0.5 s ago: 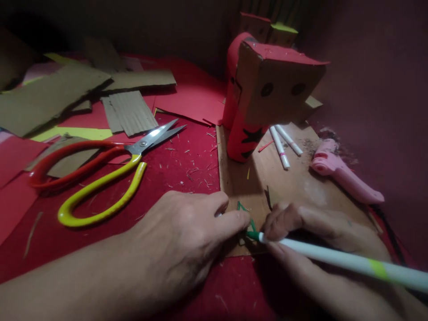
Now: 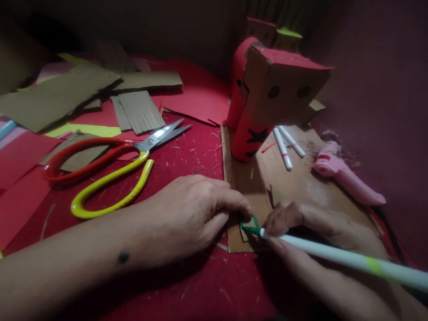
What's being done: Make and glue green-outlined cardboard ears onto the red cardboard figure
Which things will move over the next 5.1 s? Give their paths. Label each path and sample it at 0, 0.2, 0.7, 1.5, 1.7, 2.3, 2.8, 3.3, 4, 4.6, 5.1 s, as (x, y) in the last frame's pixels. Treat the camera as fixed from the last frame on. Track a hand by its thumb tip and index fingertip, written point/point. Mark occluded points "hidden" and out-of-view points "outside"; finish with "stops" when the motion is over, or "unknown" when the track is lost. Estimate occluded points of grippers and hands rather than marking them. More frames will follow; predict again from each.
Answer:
white marker with green tip: (336, 255) (334, 254) (329, 249) (328, 249) (328, 251) (332, 254) (331, 258) (334, 261) (334, 265) (334, 263) (337, 262)
right hand: (274, 230)/(272, 246) (272, 228)/(272, 244) (271, 227)/(273, 247) (271, 230)/(271, 249) (271, 230)/(270, 249) (270, 232)/(272, 247) (267, 235)/(266, 258) (271, 241)/(268, 256) (273, 246)/(267, 261) (276, 241)/(268, 256) (274, 241)/(272, 260)

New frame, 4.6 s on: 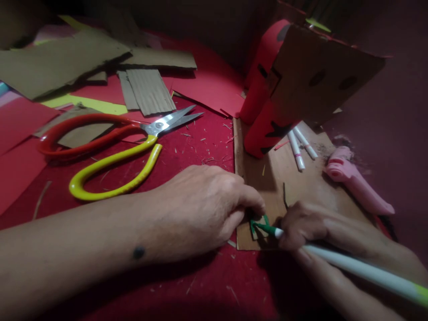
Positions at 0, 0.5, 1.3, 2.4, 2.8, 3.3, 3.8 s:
right hand: (292, 242)/(286, 257) (289, 241)/(289, 261) (286, 253)/(292, 280) (290, 250)/(295, 275) (287, 244)/(279, 252) (286, 248)/(280, 261) (286, 245)/(286, 261)

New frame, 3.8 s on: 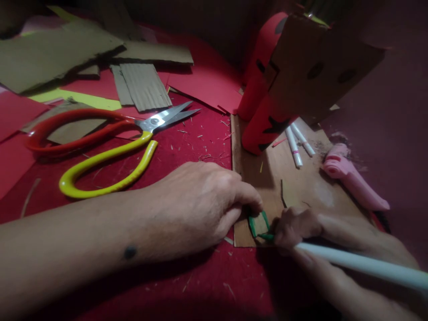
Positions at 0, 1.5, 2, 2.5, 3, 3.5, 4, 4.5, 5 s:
white marker with green tip: (364, 264) (364, 258) (361, 261) (358, 258) (360, 257) (367, 260) (365, 261) (363, 264) (357, 267)
right hand: (284, 241)/(283, 257) (286, 238)/(281, 254) (290, 238)/(281, 251) (288, 234)/(279, 247) (284, 233)/(278, 247) (289, 239)/(285, 255) (286, 241)/(286, 263) (284, 241)/(282, 262) (284, 241)/(280, 260)

